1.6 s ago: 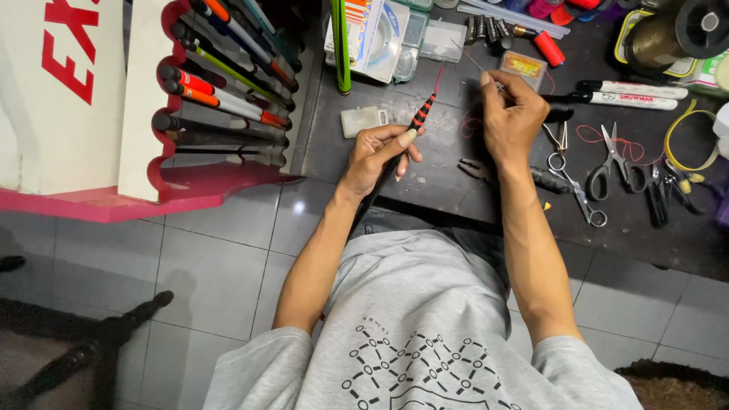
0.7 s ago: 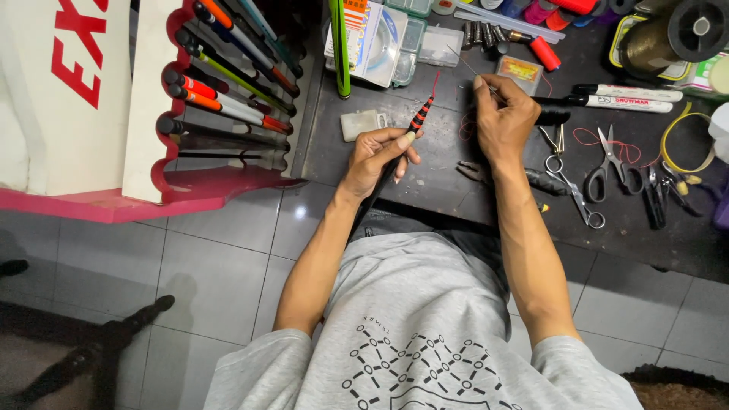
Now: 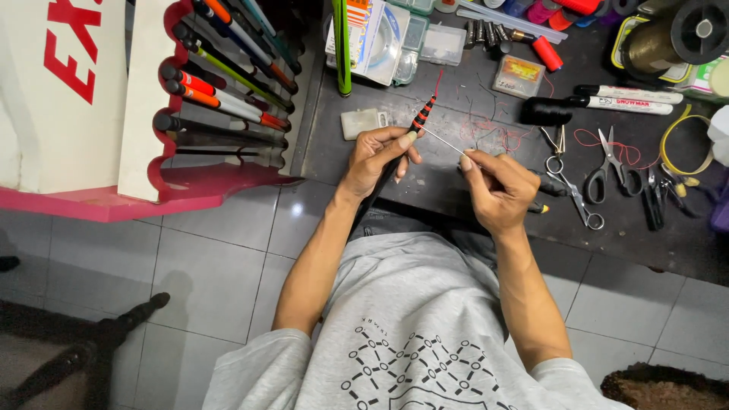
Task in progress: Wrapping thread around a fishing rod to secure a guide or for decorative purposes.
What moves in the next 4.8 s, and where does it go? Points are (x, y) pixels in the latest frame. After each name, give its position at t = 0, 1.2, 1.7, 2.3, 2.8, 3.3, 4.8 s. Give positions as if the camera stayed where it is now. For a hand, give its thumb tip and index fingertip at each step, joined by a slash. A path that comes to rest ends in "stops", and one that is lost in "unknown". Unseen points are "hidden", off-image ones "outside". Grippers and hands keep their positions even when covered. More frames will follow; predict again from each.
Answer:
black telescopic fishing rod with red bands: (408, 137) (410, 138) (411, 135) (410, 135) (414, 137) (414, 138) (454, 127)
thin metal needle: (449, 145) (482, 108) (500, 62) (496, 68) (492, 77) (489, 70) (536, 133)
left hand: (410, 137)/(420, 133) (411, 139)/(421, 135) (413, 137)/(423, 133) (411, 136)/(421, 132) (416, 138)/(425, 132) (416, 140)/(426, 132) (462, 144)/(465, 119)
right hand: (463, 159)/(465, 154) (498, 126)/(500, 120) (512, 85)/(514, 79) (508, 92)/(509, 85) (500, 91)/(504, 86) (490, 77)/(489, 71) (545, 147)/(551, 138)

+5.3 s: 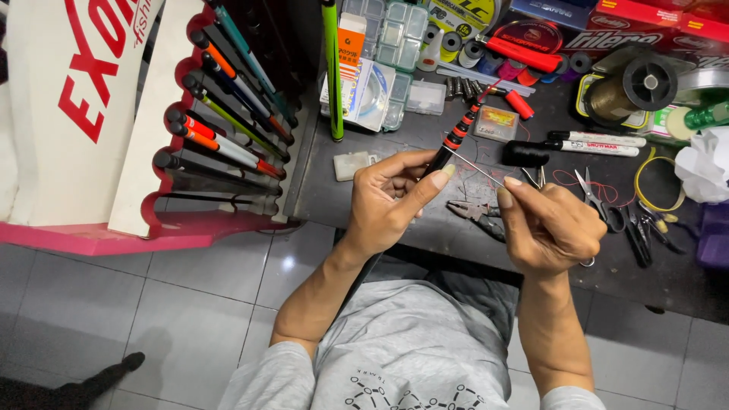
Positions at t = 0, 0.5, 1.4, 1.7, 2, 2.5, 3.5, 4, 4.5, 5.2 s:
black telescopic fishing rod with red bands: (435, 165) (434, 165) (405, 158) (407, 160) (412, 161) (419, 160) (422, 163) (419, 161) (406, 160) (408, 160)
thin metal needle: (483, 173) (483, 171) (461, 118) (460, 119) (459, 122) (493, 137) (468, 168) (488, 142) (460, 119) (461, 119)
left hand: (444, 179)/(444, 156) (444, 180)/(443, 157) (403, 167)/(410, 150) (405, 170)/(413, 152) (411, 172)/(418, 154) (420, 176)/(423, 152) (420, 179)/(427, 157) (417, 178)/(425, 155) (403, 171)/(411, 154) (405, 171)/(412, 156)
right hand: (503, 185)/(513, 179) (504, 183)/(512, 178) (466, 126)/(465, 120) (465, 127)/(465, 122) (464, 127)/(464, 123) (513, 158)/(515, 152) (494, 178)/(501, 176) (511, 160)/(514, 156) (467, 126)/(467, 121) (467, 126)/(466, 122)

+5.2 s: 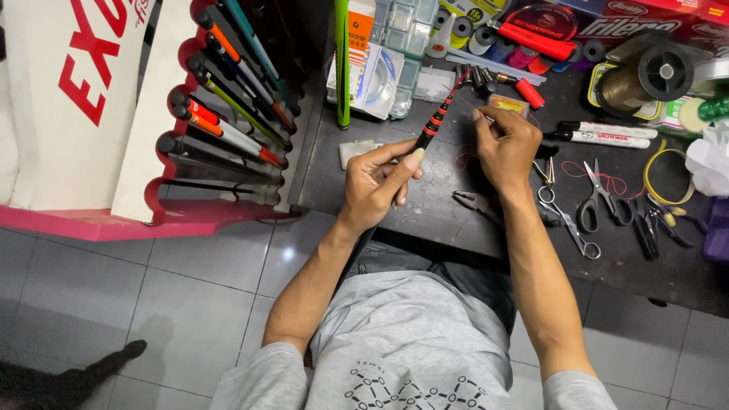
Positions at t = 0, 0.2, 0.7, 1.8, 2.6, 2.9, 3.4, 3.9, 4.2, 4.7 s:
black telescopic fishing rod with red bands: (418, 147) (419, 148) (431, 147) (432, 149) (408, 153) (405, 158) (408, 161) (415, 154) (427, 151) (435, 155)
thin metal needle: (470, 106) (470, 108) (500, 146) (478, 157) (474, 100) (468, 106) (468, 107) (471, 107) (503, 137) (481, 163)
left hand: (415, 158)/(422, 142) (417, 160)/(422, 143) (429, 163)/(435, 144) (429, 166)/(437, 146) (406, 161)/(415, 149) (404, 165)/(412, 155) (405, 168)/(413, 160) (414, 166)/(418, 153) (429, 167)/(432, 146) (436, 174)/(439, 151)
right hand: (476, 113)/(476, 109) (474, 116)/(475, 111) (523, 164)/(524, 162) (503, 167)/(511, 163) (486, 111)/(486, 106) (477, 115)/(477, 109) (473, 115)/(475, 110) (476, 114)/(477, 108) (524, 158)/(527, 152) (502, 174)/(510, 170)

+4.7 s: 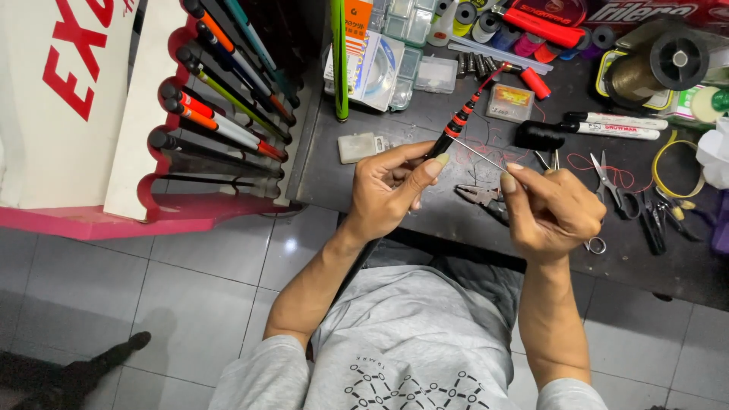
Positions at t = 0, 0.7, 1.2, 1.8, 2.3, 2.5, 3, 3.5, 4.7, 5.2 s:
black telescopic fishing rod with red bands: (436, 150) (435, 151) (423, 155) (416, 156) (414, 159) (416, 159) (416, 160) (442, 163) (431, 210) (426, 198)
thin metal needle: (485, 158) (502, 158) (527, 143) (510, 145) (510, 146) (524, 139) (562, 157) (521, 178) hidden hidden
left hand: (438, 170)/(441, 145) (436, 168)/(441, 148) (423, 160)/(434, 153) (416, 161)/(427, 156) (414, 164)/(422, 162) (415, 165)/(424, 165) (413, 163)/(429, 165) (446, 169)/(455, 172) (335, 285)/(343, 265) (358, 300)/(362, 292)
right hand: (507, 170)/(515, 165) (525, 178)/(529, 171) (538, 167)/(532, 165) (524, 171)/(520, 172) (522, 171)/(518, 172) (533, 171)/(526, 164) (558, 178)/(559, 162) (488, 190)/(487, 194) (548, 88)/(575, 122) (532, 87)/(545, 124)

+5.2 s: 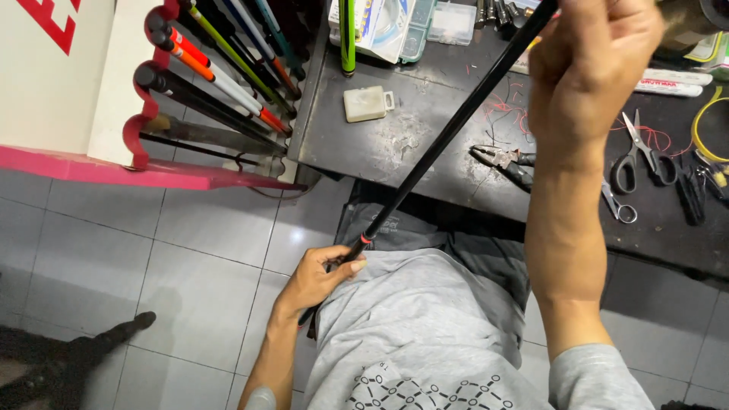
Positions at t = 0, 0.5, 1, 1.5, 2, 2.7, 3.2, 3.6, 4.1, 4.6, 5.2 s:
black telescopic fishing rod with red bands: (439, 145) (438, 158) (448, 151) (450, 153) (459, 155) (460, 159) (456, 146) (454, 134) (423, 131) (422, 115) (417, 117)
thin metal needle: hidden (505, 125) (509, 116) (578, 54) (623, 24) (636, 22) (571, 58) (544, 60) outside outside (503, 11)
left hand: (362, 266)/(367, 259) (429, 193)/(427, 174) (444, 171)/(450, 132) (444, 170)/(458, 131) (443, 166)/(469, 140) (444, 176)/(471, 142) (459, 160)/(464, 104) (468, 141)/(468, 91) (454, 91)/(464, 89) (449, 67)/(463, 79) (459, 78)/(450, 71)
right hand: outside/(584, 39) (461, 124)/(456, 117) (472, 127)/(462, 114) (546, 66)/(518, 52) (561, 67)/(535, 57) (587, 50)/(551, 46) (513, 78)/(515, 67) (481, 97)/(487, 85) (574, 4)/(530, 8) (521, 19)/(520, 28) (520, 31)/(519, 38)

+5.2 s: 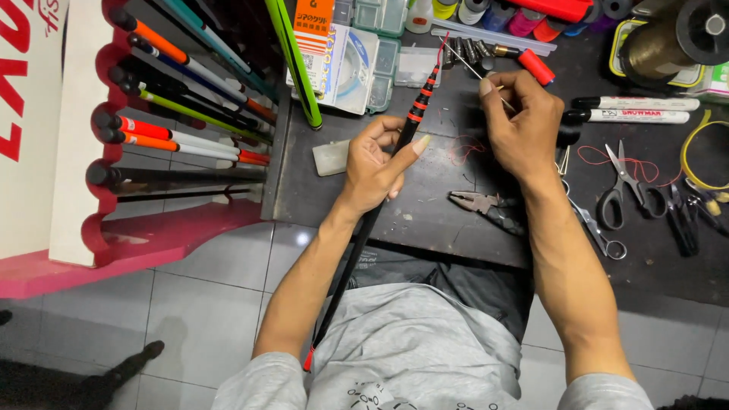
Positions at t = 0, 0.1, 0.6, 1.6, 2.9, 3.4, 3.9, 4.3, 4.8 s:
black telescopic fishing rod with red bands: (384, 184) (383, 182) (382, 166) (385, 154) (389, 150) (382, 162) stops
thin metal needle: (467, 65) (465, 68) (463, 78) (463, 78) (473, 82) (481, 68) (480, 79) (478, 76) (485, 84)
left hand: (422, 146)/(414, 134) (421, 142)/(407, 141) (413, 131)/(411, 128) (413, 91)/(417, 102) (421, 100)/(423, 98) (415, 98)/(420, 98) stops
right hand: (486, 85)/(486, 90) (484, 86)/(485, 90) (482, 87)/(482, 92) (483, 85)/(481, 91) (493, 92)/(491, 92) (502, 85)/(499, 86) (496, 93)/(494, 96) (496, 88)/(495, 91) (490, 91)/(490, 93)

